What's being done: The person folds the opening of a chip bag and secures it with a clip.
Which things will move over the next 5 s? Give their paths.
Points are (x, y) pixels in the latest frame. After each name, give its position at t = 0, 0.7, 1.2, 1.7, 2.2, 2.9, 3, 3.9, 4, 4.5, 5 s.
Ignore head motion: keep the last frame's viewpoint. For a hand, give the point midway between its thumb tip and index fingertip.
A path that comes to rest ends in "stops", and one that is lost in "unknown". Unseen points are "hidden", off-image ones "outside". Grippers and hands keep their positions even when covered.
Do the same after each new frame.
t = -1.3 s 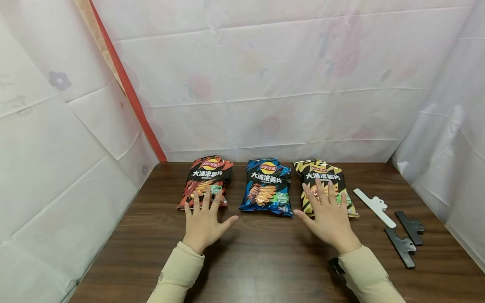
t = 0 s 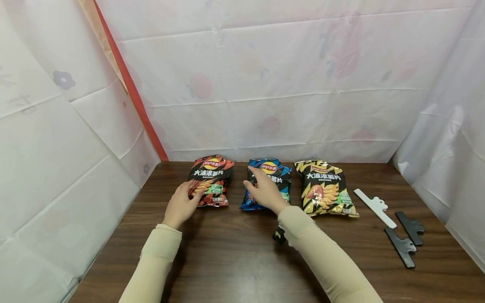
red and black chip bag: (208, 181) (208, 181) (208, 181) (209, 181) (209, 181) (208, 184) (208, 184) (207, 189) (207, 189) (208, 193) (211, 195)
left hand: (190, 186) (181, 182) (181, 183) (182, 184) (183, 185) (182, 189) (182, 190) (182, 197) (182, 197) (183, 201) (186, 202)
right hand: (239, 174) (226, 177) (220, 182) (216, 187) (217, 189) (216, 189) (217, 190) (218, 190) (218, 191) (218, 195) (221, 197)

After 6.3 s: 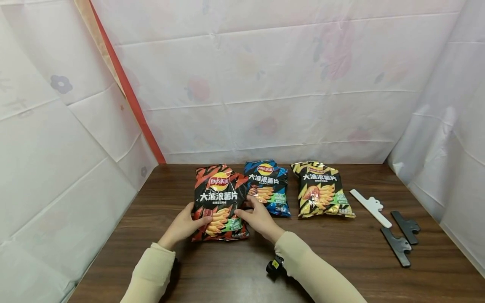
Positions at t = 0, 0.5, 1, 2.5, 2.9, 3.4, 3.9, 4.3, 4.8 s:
red and black chip bag: (220, 203) (228, 206) (235, 208) (258, 210) (264, 212) stops
left hand: (198, 210) (205, 211) (212, 211) (235, 216) (240, 216) stops
right hand: (232, 203) (241, 206) (246, 208) (272, 214) (278, 215) (280, 216) (281, 214) (290, 198) (290, 190)

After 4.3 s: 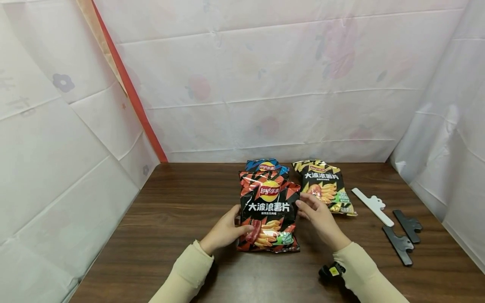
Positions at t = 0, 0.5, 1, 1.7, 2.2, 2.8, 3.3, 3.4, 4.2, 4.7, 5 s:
left hand: (245, 217) (245, 217) (245, 219) (246, 218) (245, 201) (243, 173) (252, 160) (255, 159) (268, 174) (266, 178) (265, 179)

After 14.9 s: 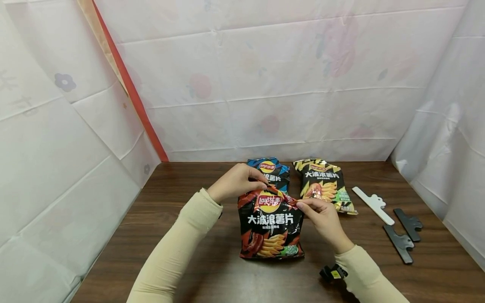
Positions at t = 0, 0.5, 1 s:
right hand: (292, 205) (293, 203) (313, 188)

